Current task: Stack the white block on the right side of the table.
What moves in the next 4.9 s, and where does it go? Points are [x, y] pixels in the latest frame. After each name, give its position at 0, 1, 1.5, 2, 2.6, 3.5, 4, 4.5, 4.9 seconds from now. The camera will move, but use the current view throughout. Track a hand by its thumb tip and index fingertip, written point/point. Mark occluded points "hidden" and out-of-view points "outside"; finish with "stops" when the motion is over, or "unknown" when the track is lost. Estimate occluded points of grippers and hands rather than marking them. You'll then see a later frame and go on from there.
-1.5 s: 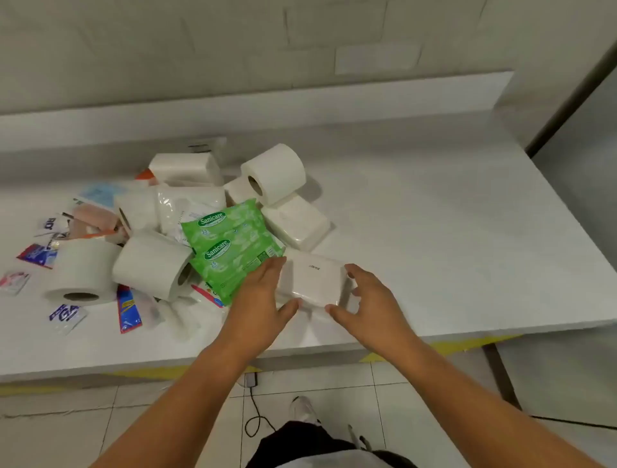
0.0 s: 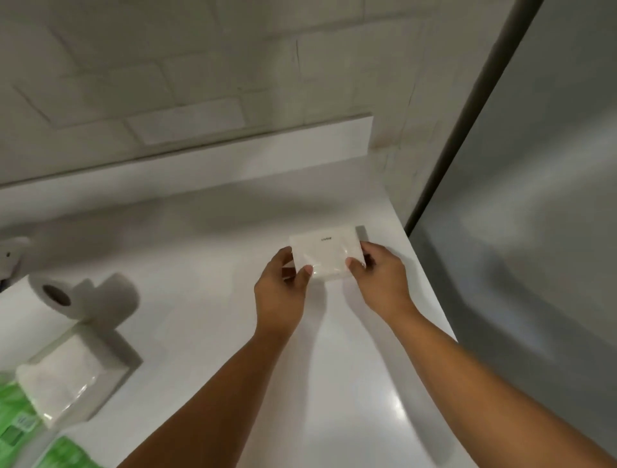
white wrapped tissue block: [327, 252] [339, 164] stops
white wrapped tissue block: [69, 376] [69, 376] [69, 376] [69, 376] [80, 371] [142, 391] [207, 358] [304, 269] [347, 225]
left hand: [307, 267]/[300, 250] [321, 171]/[321, 172] [307, 182]/[303, 175] [183, 303]/[179, 285] [10, 410]/[13, 384] [88, 403]/[96, 376] [156, 369]/[155, 342] [270, 280]/[262, 261] [332, 237]/[327, 221]
right hand: [350, 260]/[349, 249] [359, 162]/[360, 158] [368, 182]/[374, 171] [219, 310]/[216, 287] [20, 444]/[92, 355] [129, 455]/[131, 385] [209, 369]/[228, 315] [335, 260]/[337, 249] [377, 224]/[371, 218]

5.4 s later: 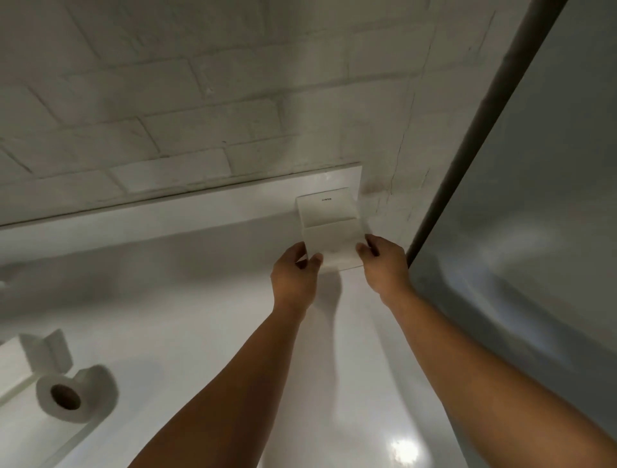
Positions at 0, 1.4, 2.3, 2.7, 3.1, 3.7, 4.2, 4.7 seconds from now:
white wrapped tissue block: [16, 365] [16, 365] [28, 365] [63, 348] [72, 347] [98, 307] [231, 283] [332, 215]
left hand: [318, 256]/[317, 245] [291, 252]/[279, 232] outside outside outside outside [181, 308]/[183, 295] [309, 228]/[310, 228]
right hand: [362, 244]/[356, 246] [320, 251]/[323, 225] outside outside [10, 402]/outside [20, 341]/[53, 308] [215, 296]/[217, 284] [360, 209]/[363, 222]

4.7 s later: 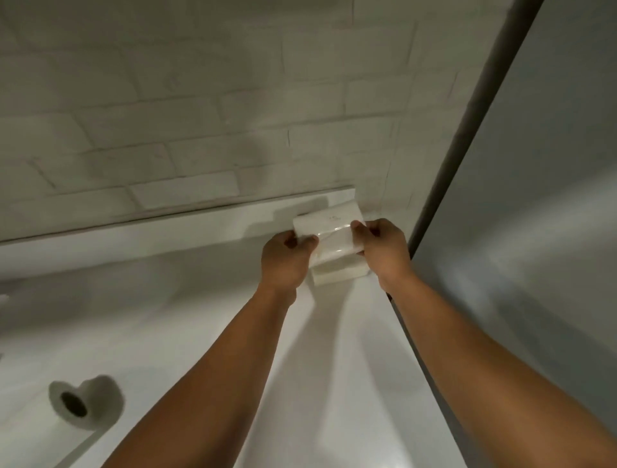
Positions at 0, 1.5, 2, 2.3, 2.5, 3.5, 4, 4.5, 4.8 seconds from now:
white wrapped tissue block: [330, 230] [327, 211] stops
white wrapped tissue block: outside outside outside outside outside outside outside [188, 305] [276, 293]
left hand: [312, 237]/[312, 238] [300, 210]/[289, 212] [176, 278]/[174, 267] [3, 361]/[5, 345] outside outside outside [122, 318]/[124, 300] [235, 300]/[238, 295]
right hand: [356, 221]/[359, 233] [342, 206]/[356, 192] [208, 271]/[212, 240] [53, 352]/[62, 313] outside outside outside [189, 297]/[208, 286] [299, 281]/[304, 284]

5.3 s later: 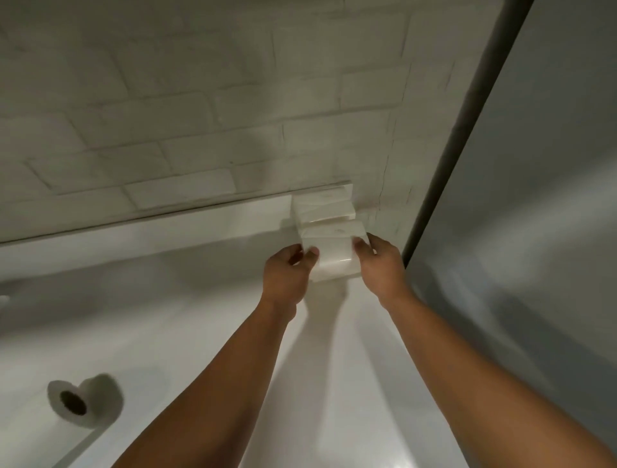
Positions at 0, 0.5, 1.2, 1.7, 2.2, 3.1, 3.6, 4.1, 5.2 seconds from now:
white wrapped tissue block: outside outside outside outside outside outside outside [153, 292] [322, 191]
left hand: [315, 247]/[311, 259] [317, 237]/[313, 240] [308, 229]/[290, 216] [171, 304]/[169, 281] outside outside outside [108, 309]/[109, 283] [305, 193]/[297, 193]
right hand: [357, 235]/[349, 237] [355, 224]/[349, 227] [351, 226]/[355, 209] [211, 294]/[212, 273] outside outside outside [176, 280]/[190, 268] [350, 190]/[346, 209]

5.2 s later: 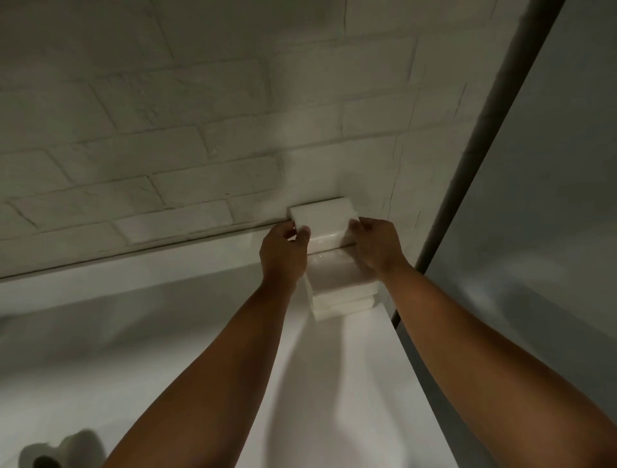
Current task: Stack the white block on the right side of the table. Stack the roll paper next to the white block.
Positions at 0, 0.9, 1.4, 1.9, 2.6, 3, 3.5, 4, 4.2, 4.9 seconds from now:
white toilet paper roll: outside outside outside outside outside outside outside outside outside [231, 324]
left hand: [306, 226]/[297, 224] [299, 226]/[320, 240] [300, 252]/[278, 232] [172, 371]/[171, 342] outside outside outside outside outside [253, 348]/[217, 310]
right hand: [354, 222]/[350, 242] [363, 222]/[346, 243] [356, 233]/[353, 221] [208, 345]/[210, 319] outside outside outside outside outside [249, 316]/[238, 315]

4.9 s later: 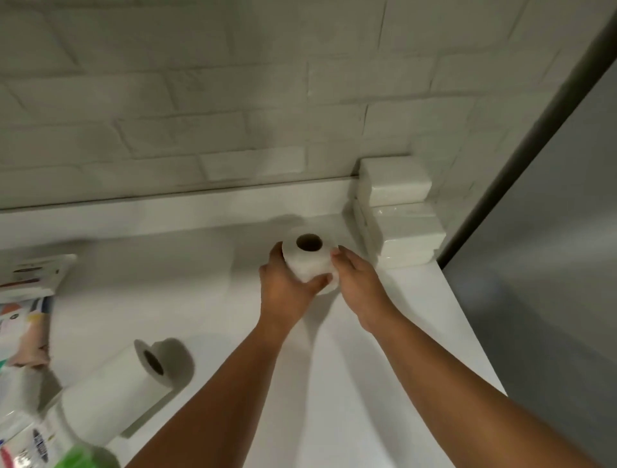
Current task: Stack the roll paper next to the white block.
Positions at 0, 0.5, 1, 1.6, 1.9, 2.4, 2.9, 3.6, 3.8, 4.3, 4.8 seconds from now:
white toilet paper roll: [310, 258] [324, 216] stops
white toilet paper roll: [116, 391] [116, 391] [116, 391] [116, 391] [116, 391] [114, 390] [124, 377] [230, 325] [271, 303] [331, 263] [335, 245]
left hand: [336, 278]/[299, 244] [329, 235]/[311, 206] [334, 231]/[310, 206] [295, 257]/[287, 233] [204, 325]/[202, 302] [53, 417]/[77, 367] [80, 392]/[89, 360] [227, 374]/[210, 313] [273, 339]/[259, 288] [337, 284]/[320, 254] [337, 263]/[325, 236]
right hand: [335, 249]/[321, 249] [340, 217]/[337, 206] [343, 214]/[347, 201] [318, 265]/[319, 250] [230, 334]/[230, 315] [72, 444]/[126, 362] [80, 423]/[135, 348] [234, 330]/[243, 322] [293, 314]/[292, 304] [342, 280]/[348, 252] [344, 257]/[349, 238]

